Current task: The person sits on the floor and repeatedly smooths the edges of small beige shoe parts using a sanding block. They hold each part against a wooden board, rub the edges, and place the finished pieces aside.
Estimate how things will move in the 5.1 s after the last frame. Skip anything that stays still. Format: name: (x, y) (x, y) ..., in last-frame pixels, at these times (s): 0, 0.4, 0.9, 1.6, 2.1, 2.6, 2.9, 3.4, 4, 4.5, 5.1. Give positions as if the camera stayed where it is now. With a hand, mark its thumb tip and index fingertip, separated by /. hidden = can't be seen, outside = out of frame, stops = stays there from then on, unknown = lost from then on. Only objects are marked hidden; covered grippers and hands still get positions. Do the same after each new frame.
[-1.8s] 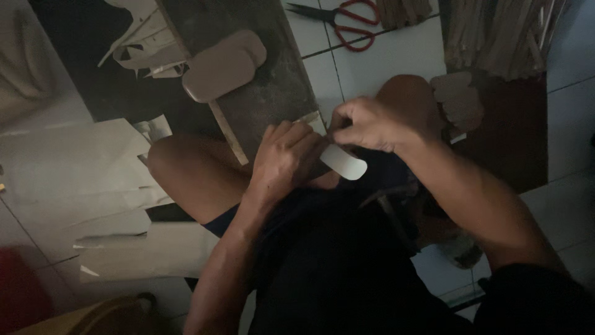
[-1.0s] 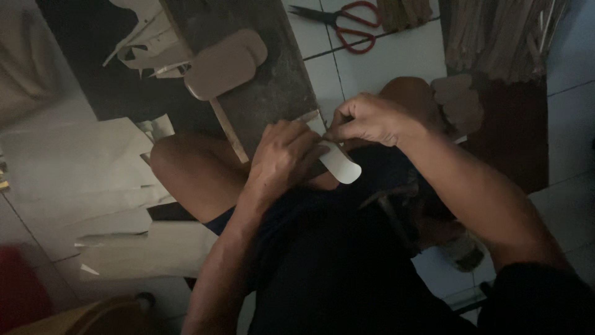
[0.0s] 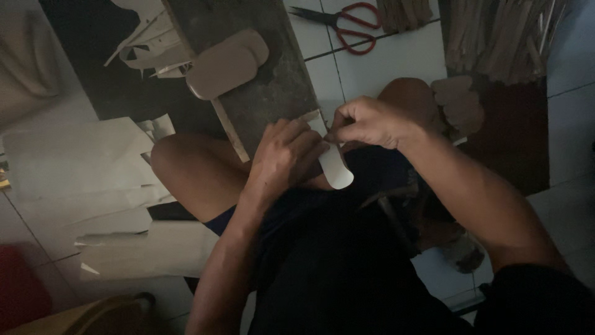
small beige oblong shoe part with white backing: (333, 164) (333, 165) (328, 165) (327, 165) (323, 166) (321, 167) stops
left hand: (320, 149)/(319, 140) (320, 150)/(319, 139) (320, 147)/(318, 141) (322, 148)/(319, 140) (320, 149)/(320, 138) (323, 149)/(321, 142) (321, 152)/(318, 140) (321, 151)/(321, 141) (321, 152)/(318, 145) (319, 155)/(318, 146) (311, 162)/(318, 148)
right hand: (330, 138)/(333, 136) (335, 141)/(335, 137) (328, 138)/(335, 136) (329, 138)/(337, 136) (341, 143)/(343, 136) (330, 143)/(332, 142) (336, 142)/(338, 139) (336, 145)/(338, 141) (328, 141)/(332, 139) (331, 144)/(336, 144) (330, 146)/(337, 144)

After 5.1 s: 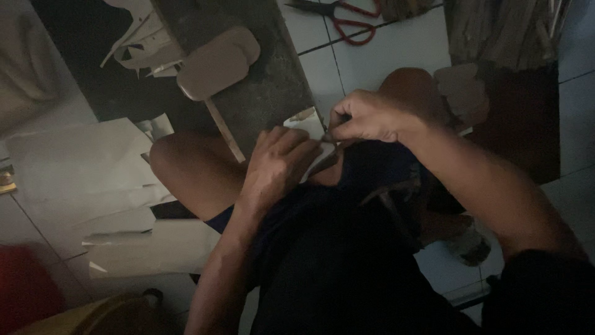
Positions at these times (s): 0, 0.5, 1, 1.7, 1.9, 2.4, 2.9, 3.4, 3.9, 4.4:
small beige oblong shoe part with white backing: (317, 159) (319, 159) (324, 151) (322, 151) (324, 150) (327, 146) (319, 145) (307, 144) (309, 154) (308, 147)
small hammer: (392, 209) (392, 209) (392, 209) (392, 209) (392, 209) (392, 209) (392, 209) (406, 198) (330, 151) (336, 138)
left hand: (309, 157)/(315, 143) (309, 158)/(318, 145) (313, 157)/(318, 142) (311, 154)/(321, 138) (312, 155)/(322, 141) (326, 161)/(327, 142) (303, 169)/(308, 150) (299, 170)/(301, 154) (301, 167)/(301, 159) (302, 164)/(301, 156)
right hand: (328, 140)/(336, 138) (324, 139)/(333, 137) (330, 113)/(327, 120) (323, 121)/(325, 130) (322, 118)/(328, 126) (325, 109)/(328, 119) (354, 133)/(360, 122) (399, 198)/(408, 186) (324, 155)/(327, 128) (326, 144)/(331, 140)

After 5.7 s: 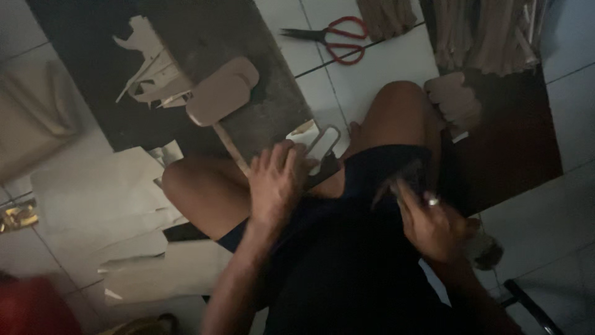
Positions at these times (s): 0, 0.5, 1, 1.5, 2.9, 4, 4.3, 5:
small beige oblong shoe part with white backing: (321, 146) (327, 206) (327, 150) (336, 157) (340, 159) (341, 160) (340, 162) (337, 166)
small hammer: (409, 193) (403, 198) (396, 203) stops
left hand: (309, 165)/(303, 148) (316, 222)/(318, 206) (320, 157)/(317, 140) (318, 154)/(317, 141) (320, 151)/(317, 143) (321, 151)/(316, 146) stops
right hand: (401, 210)/(401, 185) (336, 212)/(335, 195) (335, 151)/(335, 141) (330, 149)/(333, 148) (333, 148)/(336, 147) (328, 146)/(335, 145) (330, 146)/(334, 144) (327, 149)/(333, 149)

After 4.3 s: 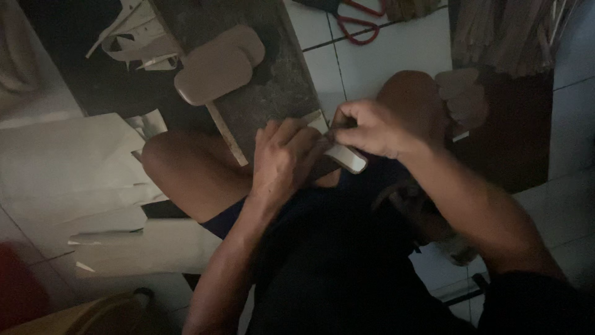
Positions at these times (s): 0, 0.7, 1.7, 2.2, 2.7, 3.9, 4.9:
small beige oblong shoe part with white backing: (343, 156) (338, 161) (333, 163) (332, 165) (329, 165) (321, 165) (320, 163)
left hand: (322, 141)/(319, 137) (321, 144)/(315, 136) (320, 148)/(318, 139) (319, 149)/(316, 139) (321, 151)/(317, 140) (321, 148)/(318, 140) (317, 154)/(319, 145)

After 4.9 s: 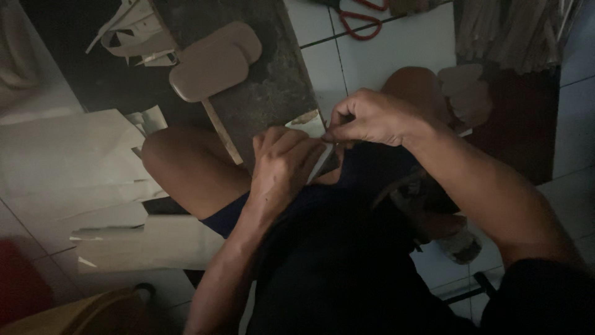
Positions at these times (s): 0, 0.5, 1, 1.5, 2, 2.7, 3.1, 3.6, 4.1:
small beige oblong shoe part with white backing: (320, 161) (318, 158) (318, 154) (316, 153) (318, 153) (325, 151) stops
left hand: (317, 152)/(318, 142) (315, 153)/(318, 145) (313, 152)/(316, 141) (308, 159)/(315, 144) (303, 162)/(319, 146) (317, 155)/(315, 149) (316, 164)/(313, 145) (321, 159)/(320, 142) (316, 163)/(317, 141)
right hand: (325, 138)/(334, 139) (324, 138)/(334, 139) (334, 139)/(339, 135) (336, 138)/(341, 138) (333, 142)/(337, 133) (337, 130)/(334, 125) (334, 135)/(335, 123) (333, 134)/(331, 123) (363, 159)/(371, 132)

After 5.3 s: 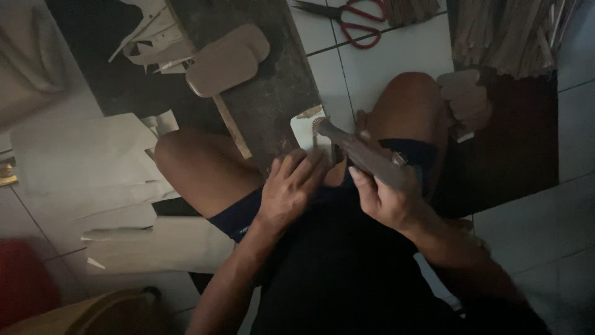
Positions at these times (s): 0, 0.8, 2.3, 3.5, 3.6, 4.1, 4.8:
small beige oblong shoe part with white backing: (323, 145) (324, 149) (325, 145) (326, 153) (328, 158) (361, 167) (411, 133)
small hammer: (365, 157) (352, 138) (355, 140) (400, 179) (410, 185) (405, 197) (399, 214)
left hand: (314, 177)/(326, 160) (318, 176)/(328, 160) (322, 172)/(321, 155) (333, 176)/(331, 150) (328, 185)/(330, 158) (358, 155)/(359, 150) (238, 134)/(232, 104)
right hand: (352, 167)/(355, 148) (341, 155)/(345, 136) (347, 147)/(351, 126) (394, 182)/(394, 155) (404, 198)/(401, 179) (401, 189)/(397, 167) (420, 159)/(422, 147)

